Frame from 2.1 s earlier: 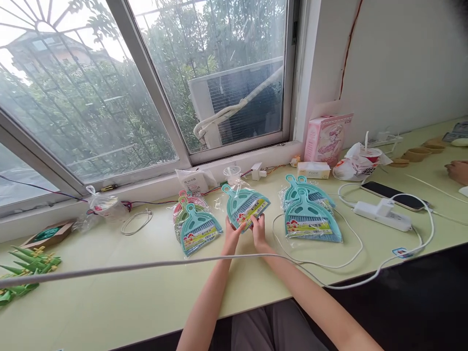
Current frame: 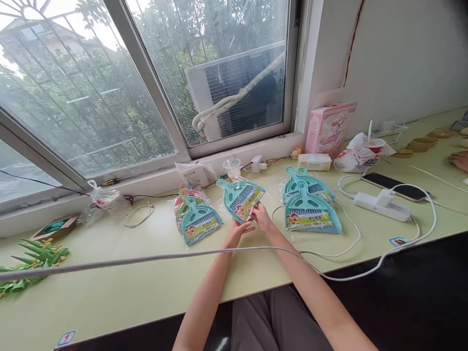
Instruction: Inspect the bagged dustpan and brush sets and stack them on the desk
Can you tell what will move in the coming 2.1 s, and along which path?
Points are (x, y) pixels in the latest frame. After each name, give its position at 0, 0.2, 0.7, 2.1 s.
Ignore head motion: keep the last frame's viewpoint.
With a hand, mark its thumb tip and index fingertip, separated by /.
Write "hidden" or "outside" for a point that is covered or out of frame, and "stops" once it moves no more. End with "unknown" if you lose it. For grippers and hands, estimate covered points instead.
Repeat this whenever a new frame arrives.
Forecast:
teal dustpan: (240, 198) (241, 195) (237, 199) (235, 207)
small teal hand brush: (241, 198) (242, 195) (238, 199) (236, 207)
yellow printed label card: (248, 205) (248, 202) (244, 205) (239, 215)
clear plastic bag: (242, 200) (243, 198) (238, 202) (237, 211)
left hand: (250, 220)/(244, 209) (245, 213)/(243, 207) (239, 214)/(235, 209) (230, 225)/(229, 222)

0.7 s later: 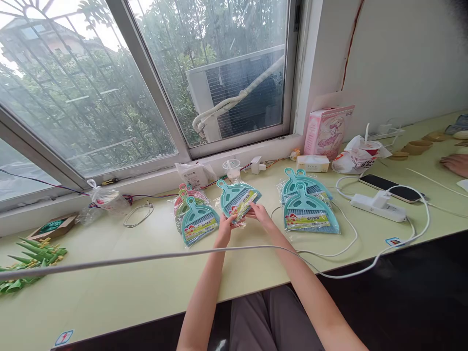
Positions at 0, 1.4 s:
yellow printed label card: (244, 206) (239, 215)
left hand: (239, 214)/(235, 209) (230, 225)/(229, 222)
right hand: (247, 202)/(247, 208) (249, 207)/(250, 194)

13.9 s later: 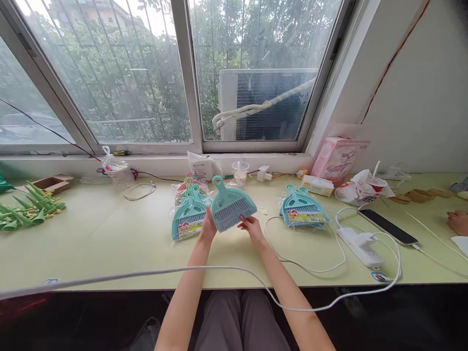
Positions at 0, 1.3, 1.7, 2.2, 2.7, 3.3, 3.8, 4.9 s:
teal dustpan: (231, 206) (237, 204) (246, 211) (223, 207) (241, 231) (230, 217) (239, 223) (241, 225)
small teal hand brush: (232, 208) (238, 204) (248, 210) (269, 232) (262, 233) (255, 235) (240, 223) (242, 225)
left hand: (208, 204)/(216, 200) (235, 220)/(234, 208) (242, 226)/(244, 213) (208, 204)/(208, 198) (228, 219)/(230, 215) (223, 205)/(225, 203) (235, 216)/(236, 209) (237, 215)/(240, 213)
right hand: (240, 216)/(242, 220) (245, 217)/(242, 210) (245, 215)/(245, 215) (269, 218)/(268, 219) unknown

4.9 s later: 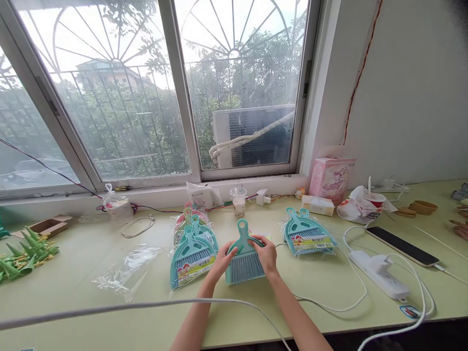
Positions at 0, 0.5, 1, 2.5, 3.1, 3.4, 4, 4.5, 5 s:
teal dustpan: (245, 257) (244, 258) (219, 234) (220, 234) (238, 248) (241, 249) (241, 248) (237, 243) (243, 238)
small teal hand brush: (246, 257) (245, 259) (220, 235) (222, 235) (239, 251) (242, 250) (242, 249) (238, 243) (244, 238)
yellow printed label card: (260, 239) (260, 239) (260, 239) (247, 256) (263, 258) (247, 258) (249, 258) (243, 250) (246, 248)
left hand: (239, 247)/(243, 243) (237, 247)/(239, 249) (210, 237)/(216, 236) (216, 242)/(212, 238) (234, 251)/(231, 239) (237, 252)/(236, 240) (241, 259)/(235, 240) (237, 251)/(230, 235) (158, 262)/(156, 254)
right hand: (249, 239)/(250, 238) (256, 235)/(250, 234) (254, 256)/(249, 247) (261, 248)/(256, 243) (274, 236)/(272, 229) (253, 240)/(252, 240) (256, 239)/(256, 233) (244, 246)/(245, 245) (249, 246)/(252, 244)

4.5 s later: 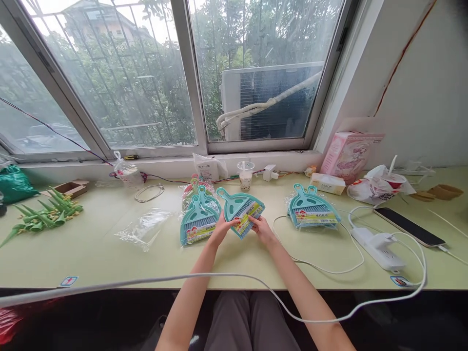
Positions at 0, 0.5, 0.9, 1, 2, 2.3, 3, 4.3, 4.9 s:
teal dustpan: (241, 212) (246, 208) (251, 207) (252, 207) (244, 214) (245, 212) (246, 210) (256, 199) (261, 202)
small teal hand brush: (241, 212) (247, 208) (251, 207) (252, 207) (245, 214) (246, 212) (247, 210) (257, 201) (262, 203)
yellow printed label card: (247, 217) (252, 214) (255, 213) (256, 213) (249, 219) (250, 217) (249, 216) (261, 209) (266, 211)
clear plastic bag: (145, 227) (140, 232) (123, 193) (169, 184) (201, 195) (200, 194) (226, 194) (252, 191) (259, 197)
left hand: (240, 219)/(234, 205) (167, 223)/(164, 217) (145, 212)/(144, 201) (181, 204)/(183, 195) (207, 205)/(209, 205) (207, 205)/(212, 199) (234, 207)/(236, 196) (250, 211)/(244, 204) (255, 219)/(259, 204)
right hand: (247, 215)/(248, 214) (252, 216)/(254, 213) (255, 215)/(258, 212) (256, 214)/(259, 212) (250, 219)/(252, 216) (249, 218)/(253, 215) (249, 216)/(251, 214) (259, 210)/(261, 206) (267, 209)/(267, 209)

